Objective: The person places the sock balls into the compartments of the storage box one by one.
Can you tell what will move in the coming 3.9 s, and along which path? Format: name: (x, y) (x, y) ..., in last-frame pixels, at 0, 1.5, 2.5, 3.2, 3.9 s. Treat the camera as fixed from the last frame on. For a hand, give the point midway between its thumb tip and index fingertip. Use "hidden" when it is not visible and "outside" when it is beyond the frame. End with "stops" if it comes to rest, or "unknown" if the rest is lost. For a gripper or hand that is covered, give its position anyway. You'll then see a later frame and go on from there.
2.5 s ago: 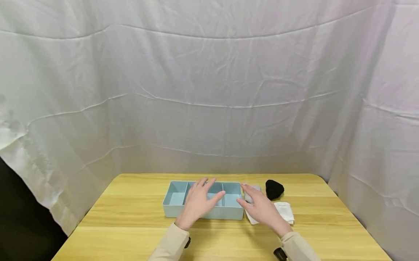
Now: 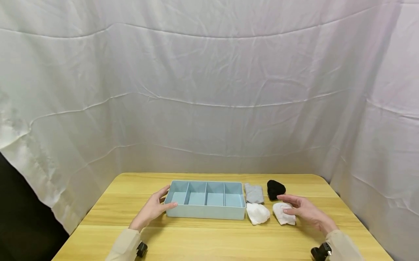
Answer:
white sock ball: (283, 213) (262, 196) (246, 194) (237, 193) (235, 195)
right hand: (281, 204) (264, 189) (247, 187) (239, 186) (238, 186)

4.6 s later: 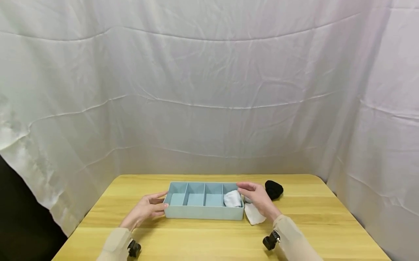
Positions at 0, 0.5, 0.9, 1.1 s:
right hand: (238, 187) (241, 186) (246, 186) (251, 187)

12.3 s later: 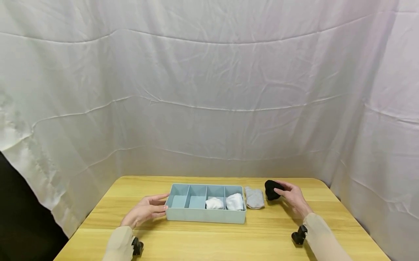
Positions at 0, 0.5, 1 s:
black sock ball: (273, 190) (265, 186) (258, 184)
right hand: (275, 184) (269, 181) (261, 179)

